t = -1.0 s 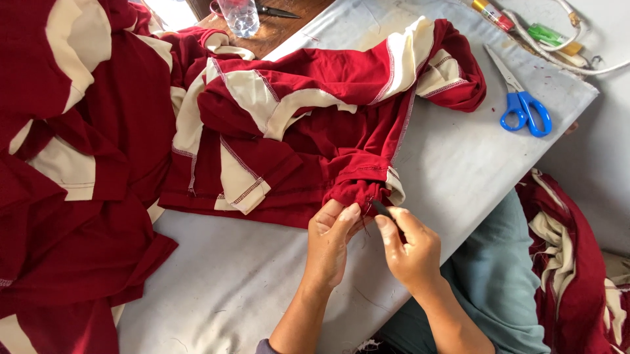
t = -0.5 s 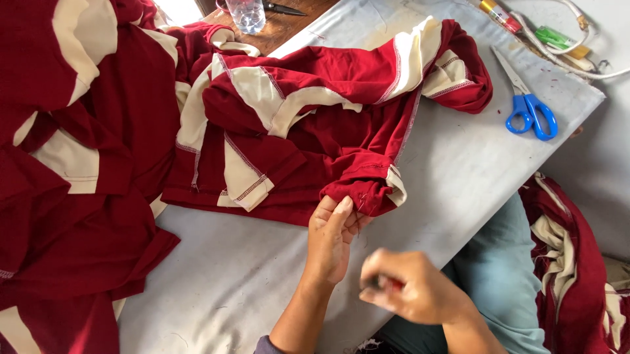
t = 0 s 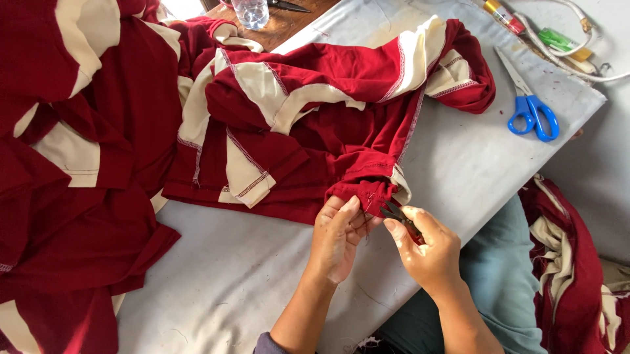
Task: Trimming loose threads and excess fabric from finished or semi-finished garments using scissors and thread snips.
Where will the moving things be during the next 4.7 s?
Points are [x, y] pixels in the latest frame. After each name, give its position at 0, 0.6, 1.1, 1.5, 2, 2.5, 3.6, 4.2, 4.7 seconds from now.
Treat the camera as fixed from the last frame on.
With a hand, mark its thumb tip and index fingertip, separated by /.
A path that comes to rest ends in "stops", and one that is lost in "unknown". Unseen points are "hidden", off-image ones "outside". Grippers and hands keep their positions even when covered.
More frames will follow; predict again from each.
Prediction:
black and red thread snips: [404, 220] [405, 219] [404, 217] [399, 236] [417, 268] [423, 207] [411, 251] [406, 219] [405, 219]
left hand: [356, 199]/[363, 198] [357, 200]/[360, 191] [360, 200]/[364, 190] [366, 209]/[365, 210] [372, 204]/[376, 204] [365, 209]/[363, 213] [355, 195]/[345, 217] [357, 196]/[363, 204] [368, 201]/[364, 220]
right hand: [391, 223]/[403, 213] [392, 222]/[405, 217] [392, 217]/[402, 217] [380, 234]/[385, 232] [386, 265]/[392, 281] [417, 199]/[415, 198] [414, 261]/[384, 249] [391, 220]/[405, 214] [397, 217]/[405, 215]

